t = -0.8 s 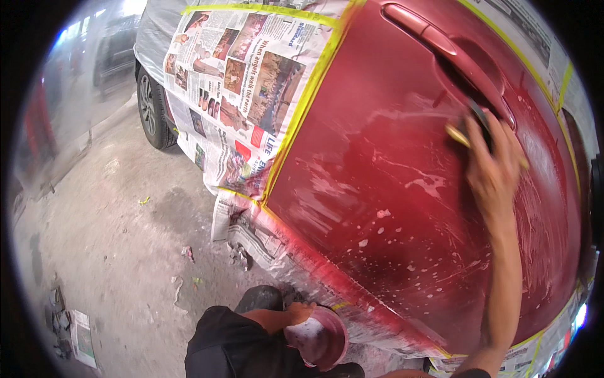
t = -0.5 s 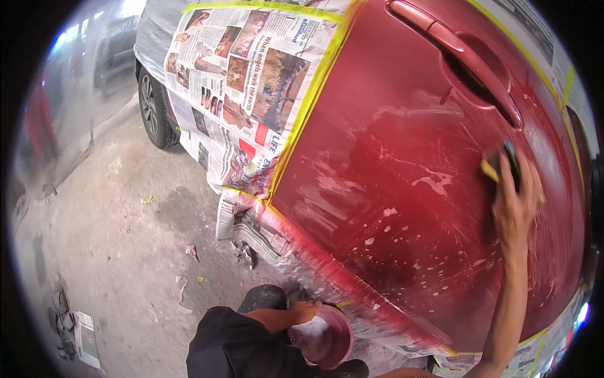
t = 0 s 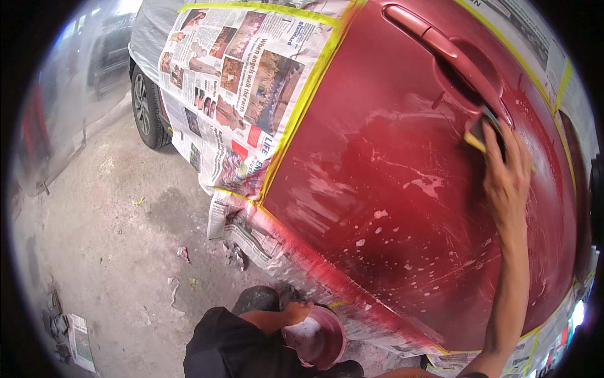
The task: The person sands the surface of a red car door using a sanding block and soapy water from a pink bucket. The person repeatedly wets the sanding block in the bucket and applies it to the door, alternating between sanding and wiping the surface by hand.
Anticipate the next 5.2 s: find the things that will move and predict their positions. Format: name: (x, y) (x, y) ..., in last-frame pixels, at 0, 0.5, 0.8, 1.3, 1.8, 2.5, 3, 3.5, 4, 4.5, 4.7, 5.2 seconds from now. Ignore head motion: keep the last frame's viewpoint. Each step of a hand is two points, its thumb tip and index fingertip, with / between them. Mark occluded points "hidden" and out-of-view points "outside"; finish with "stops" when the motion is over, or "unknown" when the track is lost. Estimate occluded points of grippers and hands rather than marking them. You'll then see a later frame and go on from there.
yellow and black sanding block: (492, 139) (526, 216) (529, 218) (519, 179) (510, 158) (546, 251) (540, 258) (477, 334) (371, 346) (313, 331) (298, 336) (294, 340)
left hand: (309, 309)/(308, 309) (308, 312)/(309, 307) (309, 309)/(305, 309) (309, 312)/(307, 309) (304, 312)/(305, 307) (311, 322)/(319, 311) (462, 202)/(477, 165) (518, 279)/(538, 260) (371, 340)/(370, 334) (322, 324)/(320, 329) (312, 336)/(308, 338) (306, 345)/(305, 339)
right hand: (500, 159)/(492, 132) (525, 213)/(526, 191) (525, 214)/(525, 190) (522, 197)/(520, 173) (513, 182)/(516, 155) (536, 248)/(544, 237) (529, 254)/(540, 245) (477, 332)/(483, 329) (386, 343)/(369, 338) (330, 335)/(331, 332) (323, 336)/(330, 333) (329, 337)/(332, 333)

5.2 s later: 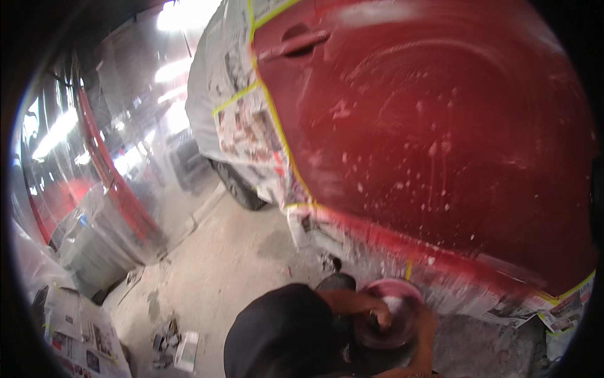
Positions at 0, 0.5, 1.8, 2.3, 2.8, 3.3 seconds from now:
yellow and black sanding block: (379, 323) (477, 116) (531, 44) hidden hidden hidden
left hand: (391, 327)/(393, 322) (468, 125)/(497, 113) (523, 60)/(551, 54) unknown

